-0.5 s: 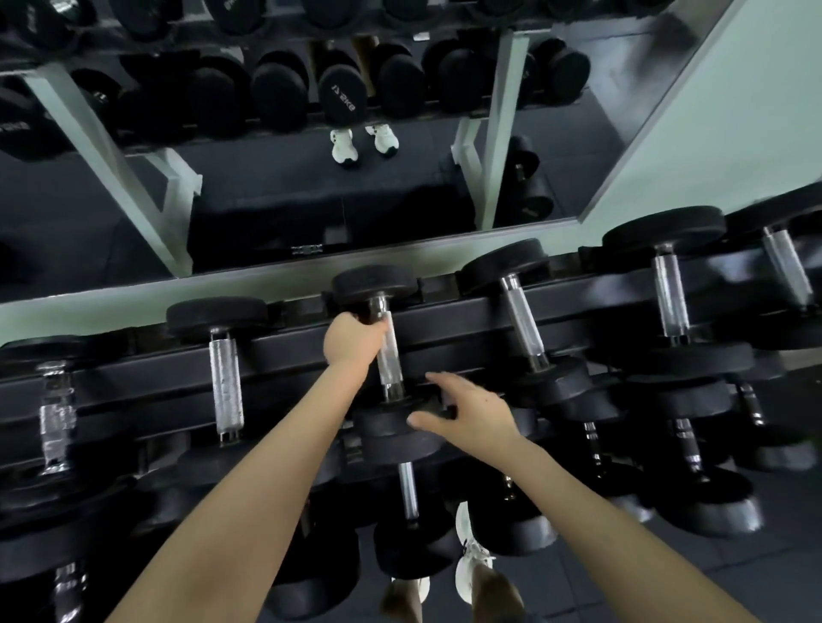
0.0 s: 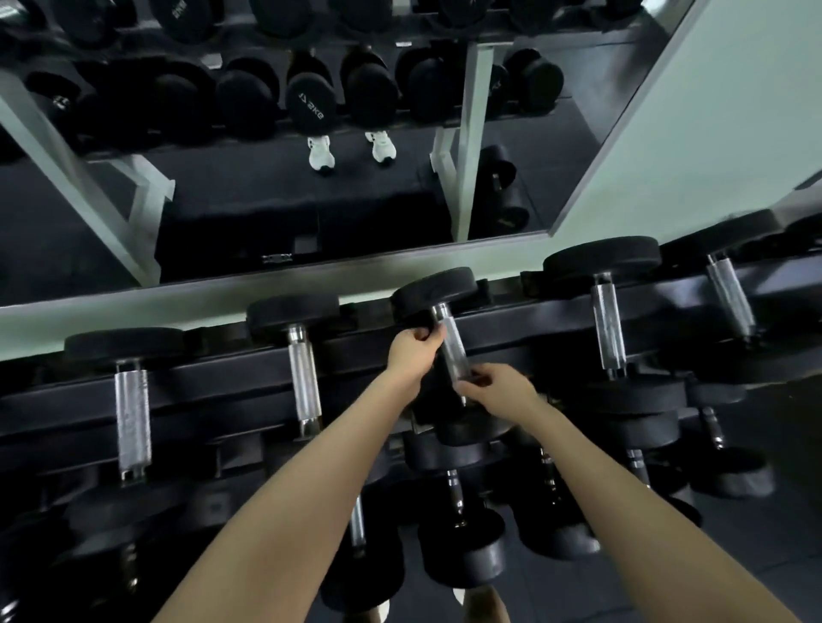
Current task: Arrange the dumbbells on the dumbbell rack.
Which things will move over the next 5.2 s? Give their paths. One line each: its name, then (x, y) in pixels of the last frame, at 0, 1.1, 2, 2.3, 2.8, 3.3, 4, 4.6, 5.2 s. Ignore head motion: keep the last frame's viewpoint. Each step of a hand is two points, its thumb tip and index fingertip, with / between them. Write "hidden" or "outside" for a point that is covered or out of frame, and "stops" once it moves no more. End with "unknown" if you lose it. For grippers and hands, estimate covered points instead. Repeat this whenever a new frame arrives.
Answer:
left hand: (446, 325)/(445, 341) (464, 316)/(467, 319) (548, 367)/(549, 379) (596, 398)/(572, 401) (612, 375)/(598, 378) (602, 379)/(596, 384) (606, 387)/(602, 393) (583, 356)/(551, 354) (733, 264)/(742, 275)
right hand: (452, 383)/(463, 381) (457, 381)/(455, 380) (688, 371)/(671, 365) (691, 365)/(675, 357) (616, 312)/(602, 313) (596, 310)/(584, 309) (595, 312)/(583, 310) (774, 307)/(753, 301) (729, 333)/(714, 332)

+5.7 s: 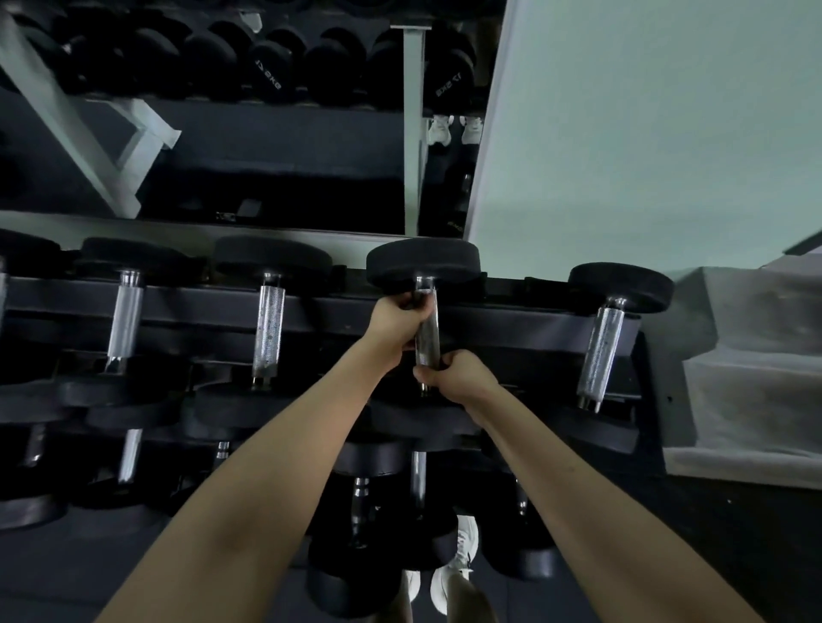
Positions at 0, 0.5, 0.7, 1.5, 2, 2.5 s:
left hand: (435, 299)/(433, 301) (440, 303)/(441, 303) (442, 306)/(439, 309) (571, 397)/(560, 406) (559, 408)/(560, 414) (561, 406)/(558, 399)
right hand: (409, 370)/(424, 376) (409, 371)/(421, 379) (416, 368)/(427, 375) (609, 315)/(589, 325) (584, 317)/(571, 322) (586, 315)/(573, 321)

